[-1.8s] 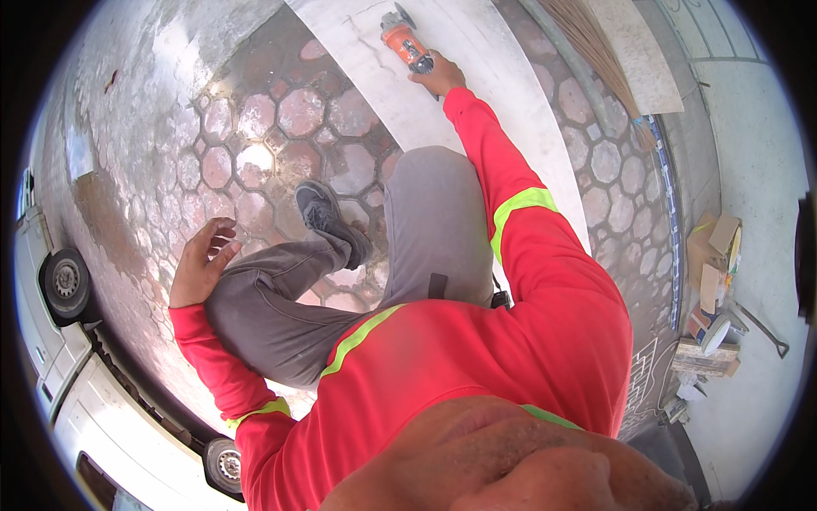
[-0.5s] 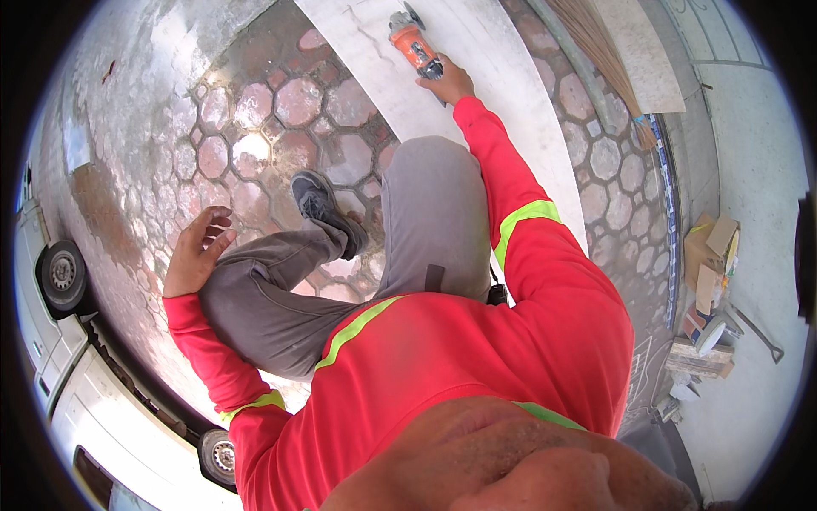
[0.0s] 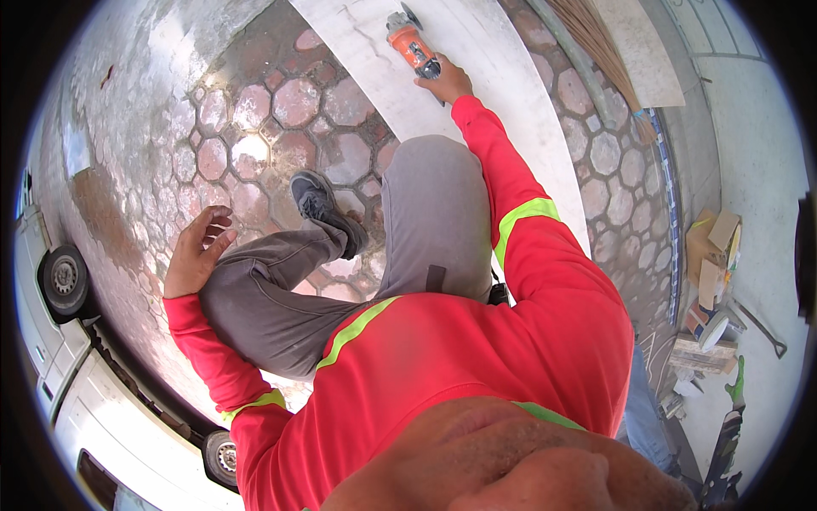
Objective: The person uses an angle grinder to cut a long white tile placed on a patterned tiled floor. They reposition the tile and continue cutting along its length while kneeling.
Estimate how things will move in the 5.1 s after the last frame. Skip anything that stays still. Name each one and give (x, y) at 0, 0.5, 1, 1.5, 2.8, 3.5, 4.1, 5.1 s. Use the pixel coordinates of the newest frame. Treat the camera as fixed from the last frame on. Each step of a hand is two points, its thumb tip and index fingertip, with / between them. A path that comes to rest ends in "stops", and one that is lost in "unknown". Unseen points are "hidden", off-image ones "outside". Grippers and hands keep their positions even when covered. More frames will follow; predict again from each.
orange angle grinder: (411, 46) (416, 52) (418, 53) (428, 60) (445, 68) (455, 75) (451, 80) (458, 94)
left hand: (233, 233)/(226, 211) (230, 234)/(225, 215) (235, 232)/(229, 212) (244, 230)/(237, 209) (262, 225)/(256, 205) (269, 220)/(262, 202) (266, 224)/(258, 205) (266, 228)/(259, 209)
right hand: (414, 82)/(437, 54) (421, 90)/(443, 62) (422, 92)/(443, 64) (433, 98)/(452, 70) (449, 106)/(469, 78) (459, 113)/(477, 85) (455, 118)/(473, 90) (462, 133)/(479, 104)

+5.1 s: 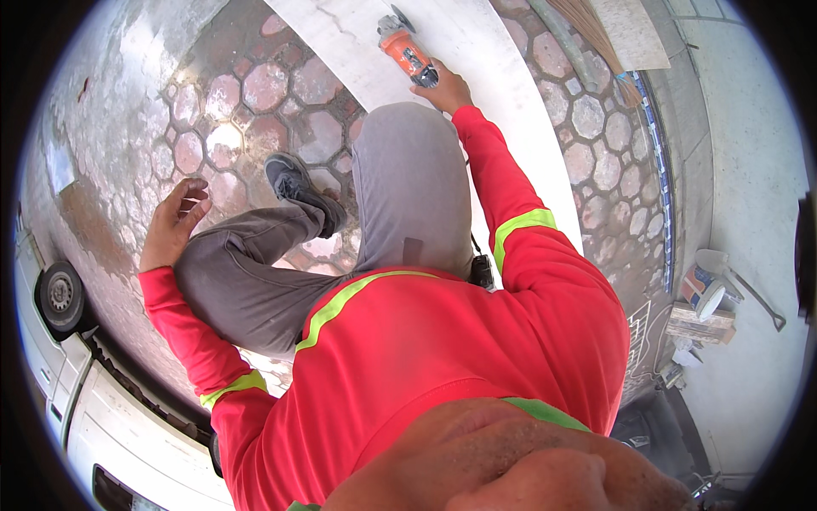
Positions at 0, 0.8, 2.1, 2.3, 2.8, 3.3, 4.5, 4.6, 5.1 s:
orange angle grinder: (406, 52) (413, 58) (426, 69) (428, 71) (434, 74) (440, 83) (445, 89) stops
left hand: (207, 203)/(202, 187) (211, 198)/(206, 182) (219, 196)/(213, 180) (221, 194)/(215, 179) (226, 191)/(220, 174) (228, 191)/(221, 173) stops
right hand: (412, 91)/(431, 60) (419, 97)/(437, 67) (433, 108)/(451, 77) (435, 111)/(453, 81) (444, 111)/(460, 82) (448, 117)/(466, 94) (456, 125)/(472, 102) (457, 126)/(473, 104) (460, 130)/(478, 108)

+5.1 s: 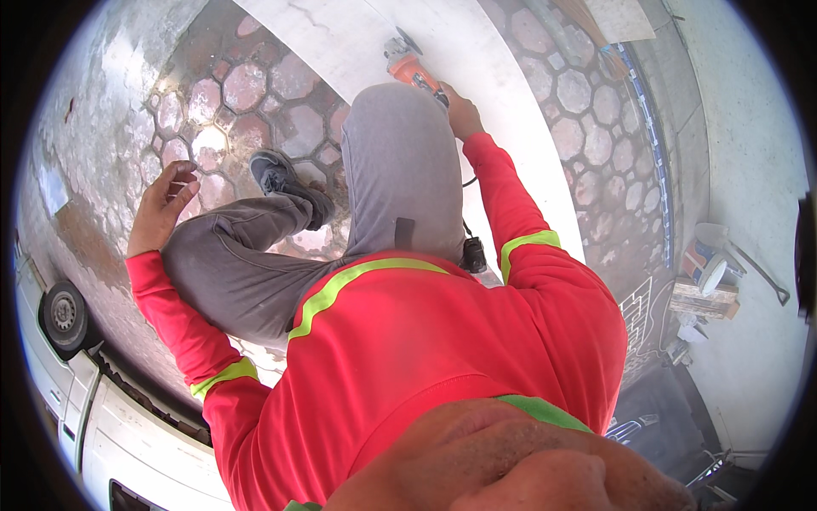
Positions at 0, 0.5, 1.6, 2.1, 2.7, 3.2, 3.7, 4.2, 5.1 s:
orange angle grinder: (411, 70) (415, 77) (425, 83) (431, 85) (438, 90) (446, 96) (451, 99) (462, 108) (471, 123)
left hand: (194, 184)/(190, 169) (195, 189)/(191, 172) (199, 182)/(196, 167) (204, 179)/(201, 164) (206, 176)/(202, 160) (211, 178)/(207, 162) (216, 169)/(213, 154) stops
right hand: (423, 105)/(442, 82) (431, 115)/(444, 90) (437, 125)/(453, 100) (441, 125)/(457, 101) (446, 135)/(462, 108) (452, 142)/(468, 115) (457, 145)/(472, 114) (465, 154)/(480, 123) (474, 163)/(489, 130)

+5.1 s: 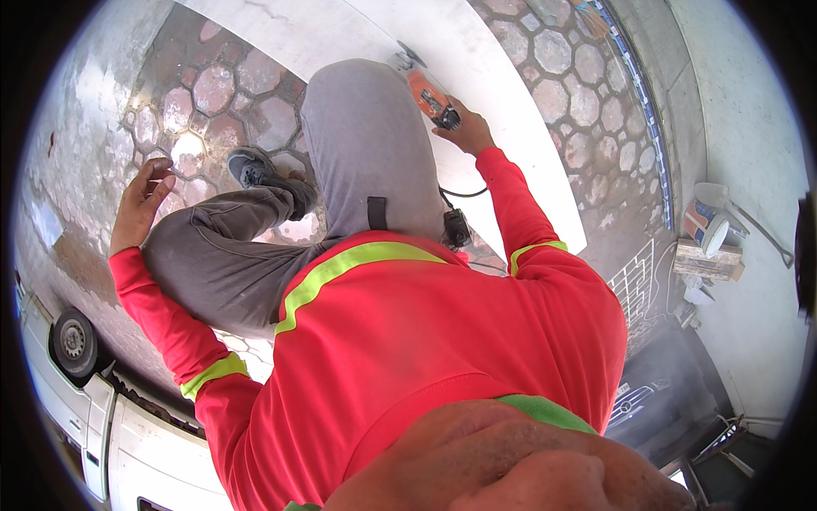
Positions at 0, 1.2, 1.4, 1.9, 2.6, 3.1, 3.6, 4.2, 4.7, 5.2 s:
orange angle grinder: (426, 91) (279, 4) hidden hidden outside outside (690, 505) (657, 340) (517, 169) (498, 160)
left hand: (169, 178)/(167, 163) (122, 190)/(124, 165) (100, 253)/(102, 226) outside outside outside outside (618, 388)/(616, 374) (581, 319)/(580, 305) (570, 319)/(568, 305)
right hand: (435, 132)/(448, 96) (284, 59)/(306, 2) unknown

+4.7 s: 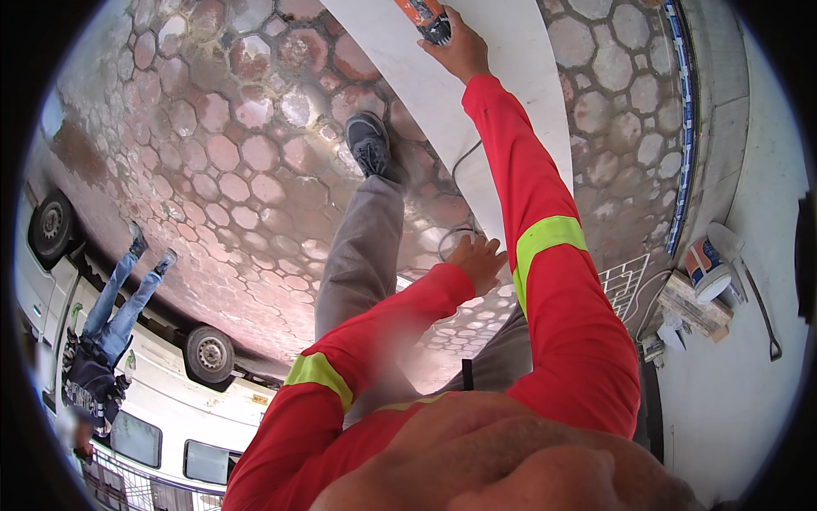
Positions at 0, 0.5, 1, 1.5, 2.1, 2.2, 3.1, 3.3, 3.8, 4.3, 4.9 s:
orange angle grinder: (421, 11) (408, 9) (402, 4) (401, 4) (398, 3) (397, 3) (401, 10) (400, 9) (400, 13) (403, 16) (403, 21)
left hand: (496, 280)/(500, 258) (473, 271)/(478, 248) stops
right hand: (417, 42)/(444, 6) (404, 35)/(431, 4) (396, 33)/(420, 3) (396, 31)/outside (392, 28)/outside (391, 27)/outside (396, 36)/(421, 6) (394, 35)/(419, 4) (392, 41)/(418, 13) (397, 42)/(423, 10) (396, 49)/(422, 22)

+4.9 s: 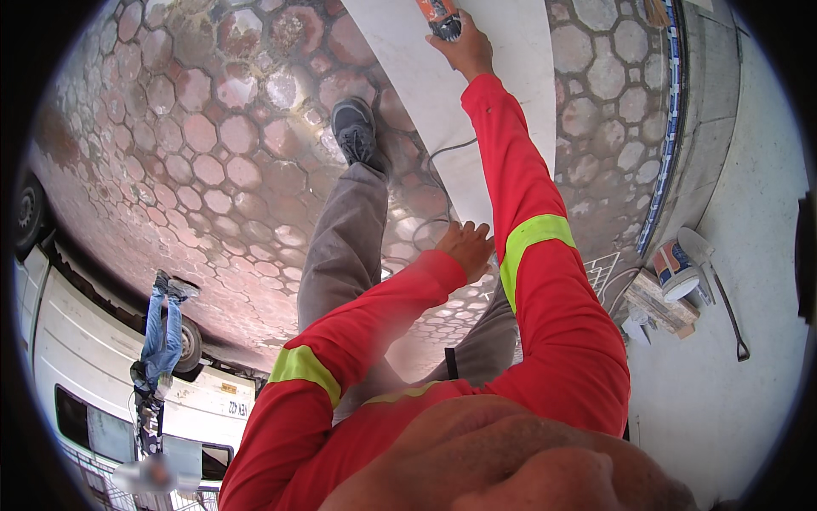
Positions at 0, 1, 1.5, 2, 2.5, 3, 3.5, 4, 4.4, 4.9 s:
orange angle grinder: (437, 10) (442, 20) (445, 27) (448, 35) (455, 43) (464, 51) (467, 59) (468, 64) (472, 72) (473, 78)
left hand: (486, 266)/(488, 244) (485, 267)/(491, 243) (485, 270)/(492, 246) (489, 270)/(493, 248) (493, 273)/(498, 250) (501, 273)/(506, 252) (503, 277)/(506, 255) (503, 279)/(505, 258) stops
right hand: (426, 39)/(455, 15) (432, 51)/(461, 26) (436, 59)/(463, 35) (440, 70)/(468, 45) (446, 77)/(475, 50) (457, 85)/(483, 60) (459, 92)/(485, 67) (462, 98)/(487, 73) (464, 108)/(489, 82) (466, 113)/(490, 88)

